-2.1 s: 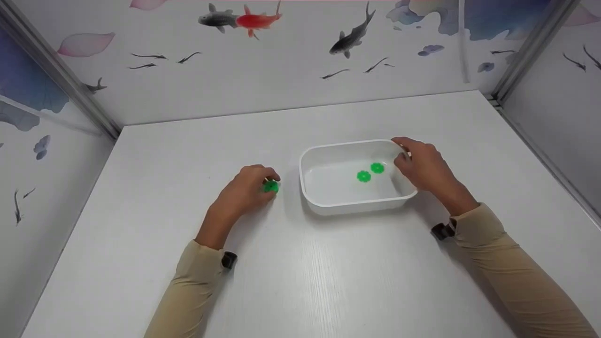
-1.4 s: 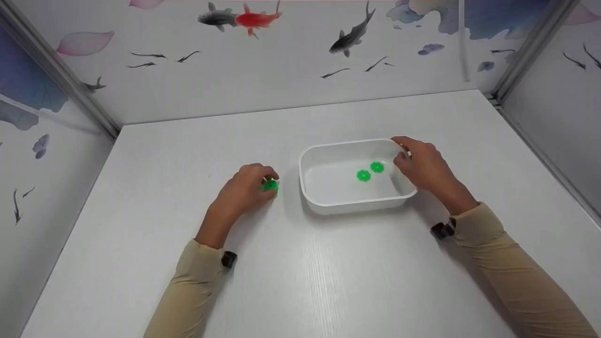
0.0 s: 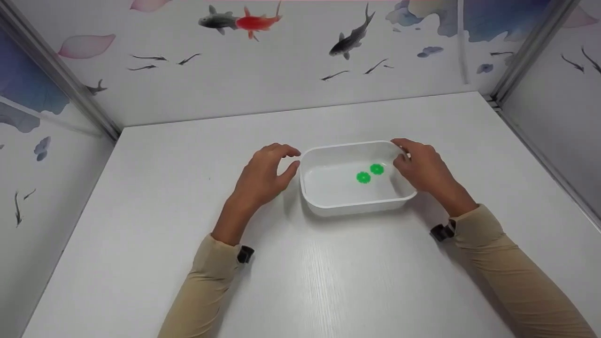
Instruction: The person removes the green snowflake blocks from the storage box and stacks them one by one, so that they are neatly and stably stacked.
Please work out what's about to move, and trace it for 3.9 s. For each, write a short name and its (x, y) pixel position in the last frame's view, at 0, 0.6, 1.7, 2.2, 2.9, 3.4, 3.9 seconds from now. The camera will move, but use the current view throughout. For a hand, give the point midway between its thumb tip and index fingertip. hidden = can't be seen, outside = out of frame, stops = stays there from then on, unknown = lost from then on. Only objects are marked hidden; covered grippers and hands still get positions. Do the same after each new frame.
left hand: (303, 161) (338, 160) (377, 177) (374, 184) (364, 182) stops

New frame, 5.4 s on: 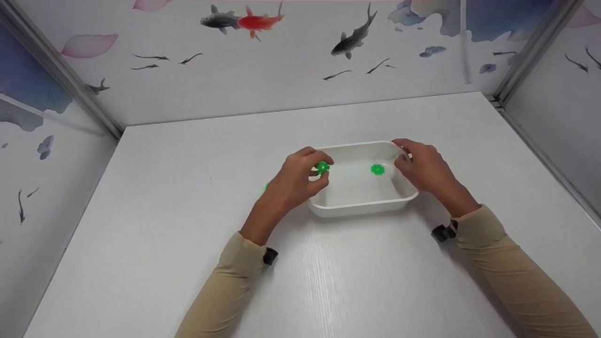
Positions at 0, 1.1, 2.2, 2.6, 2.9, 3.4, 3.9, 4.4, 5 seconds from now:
green snowflake block: (322, 167) (281, 165) (272, 185) stops
left hand: (333, 171) (293, 169) (284, 187) stops

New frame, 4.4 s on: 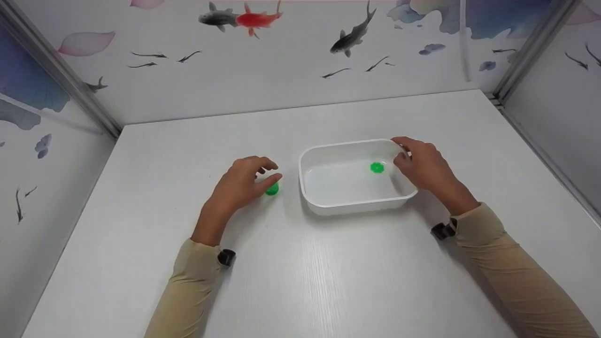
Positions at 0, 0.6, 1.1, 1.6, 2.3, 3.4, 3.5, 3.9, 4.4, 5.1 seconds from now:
green snowflake block: (377, 167) (377, 167) (377, 167) (377, 167) (377, 167) (371, 174) (371, 174) (372, 171) (368, 167) (347, 165)
left hand: (284, 174) (292, 164) (319, 162) (353, 166) (385, 168) (380, 176) (380, 176) (383, 172) (378, 169) (357, 168)

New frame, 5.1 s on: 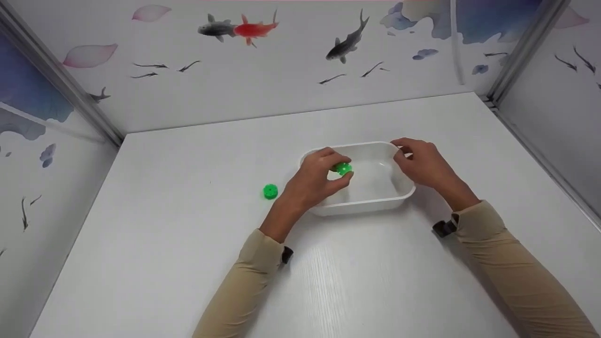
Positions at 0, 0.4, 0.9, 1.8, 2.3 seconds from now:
green snowflake block: (344, 168) (321, 168) (286, 171) (269, 186) (269, 188)
left hand: (354, 171) (333, 171) (298, 173) (280, 190) (281, 190)

